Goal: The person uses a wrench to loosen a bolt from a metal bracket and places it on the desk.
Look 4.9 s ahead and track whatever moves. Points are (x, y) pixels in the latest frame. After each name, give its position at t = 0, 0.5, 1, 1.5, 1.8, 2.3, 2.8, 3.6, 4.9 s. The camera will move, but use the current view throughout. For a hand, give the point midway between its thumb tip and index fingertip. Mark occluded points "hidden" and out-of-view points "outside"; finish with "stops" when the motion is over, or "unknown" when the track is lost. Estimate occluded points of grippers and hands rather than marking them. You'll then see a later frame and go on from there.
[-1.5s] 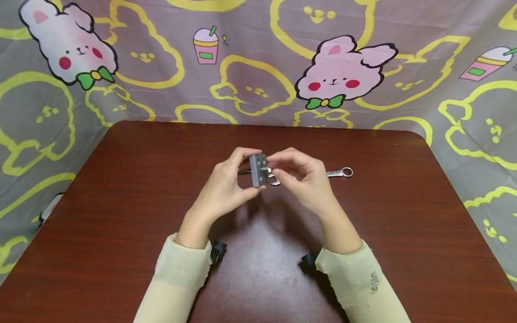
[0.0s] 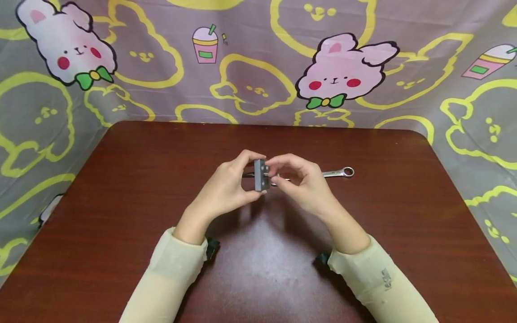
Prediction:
right hand: (270, 172) (275, 173) (272, 173) (271, 177) (274, 174) (281, 167) (271, 174) stops

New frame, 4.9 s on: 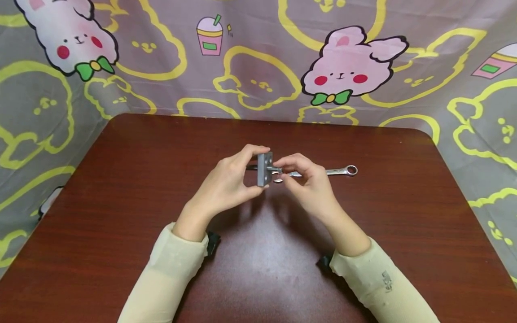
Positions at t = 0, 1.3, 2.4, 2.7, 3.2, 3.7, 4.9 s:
right hand: (277, 171) (286, 167) (284, 170) (283, 169) (283, 166) (280, 172) (279, 175)

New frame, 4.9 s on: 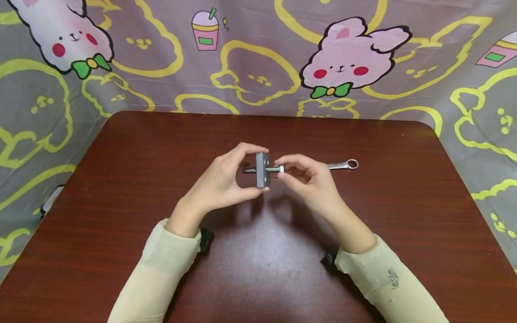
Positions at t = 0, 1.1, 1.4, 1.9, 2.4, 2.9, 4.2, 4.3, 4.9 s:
silver hex bolt: (271, 169) (264, 170) (263, 172) (261, 172) (263, 167) (264, 167) (265, 165) (264, 165) (262, 172)

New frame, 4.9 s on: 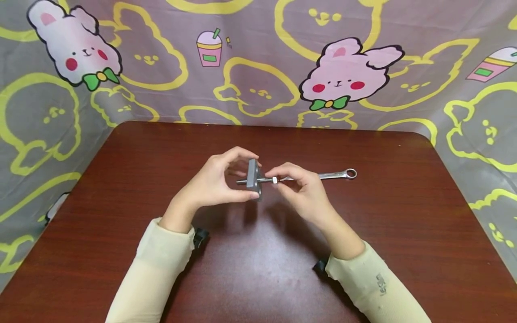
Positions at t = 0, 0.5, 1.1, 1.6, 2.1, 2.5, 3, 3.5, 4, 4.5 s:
silver hex bolt: (262, 180) (262, 178) (267, 173) (265, 175) (267, 174) stops
right hand: (270, 181) (274, 182) (274, 173) (274, 181) (283, 170) (273, 172) (273, 172) (278, 174) (286, 164) (277, 176)

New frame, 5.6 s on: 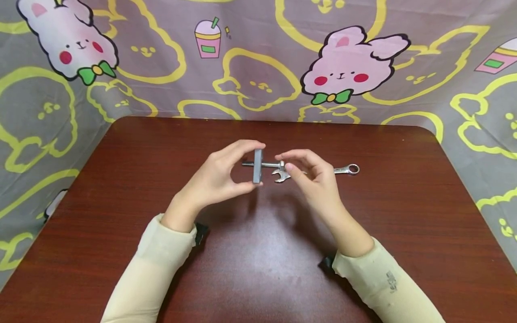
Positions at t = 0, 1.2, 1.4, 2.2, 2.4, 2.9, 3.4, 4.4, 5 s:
right hand: (282, 162) (277, 176) (281, 177) (278, 169) (278, 172) (282, 174) (284, 166) stops

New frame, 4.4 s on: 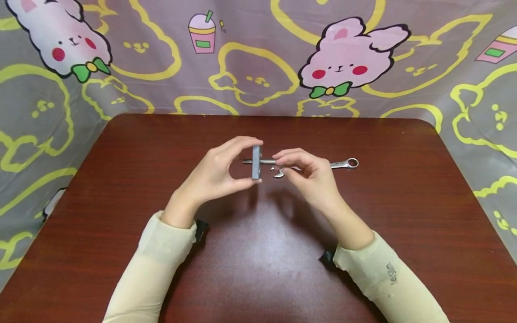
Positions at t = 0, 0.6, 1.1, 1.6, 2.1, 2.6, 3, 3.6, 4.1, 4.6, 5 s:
right hand: (279, 167) (283, 166) (281, 163) (280, 163) (287, 159) (286, 160) (281, 164) stops

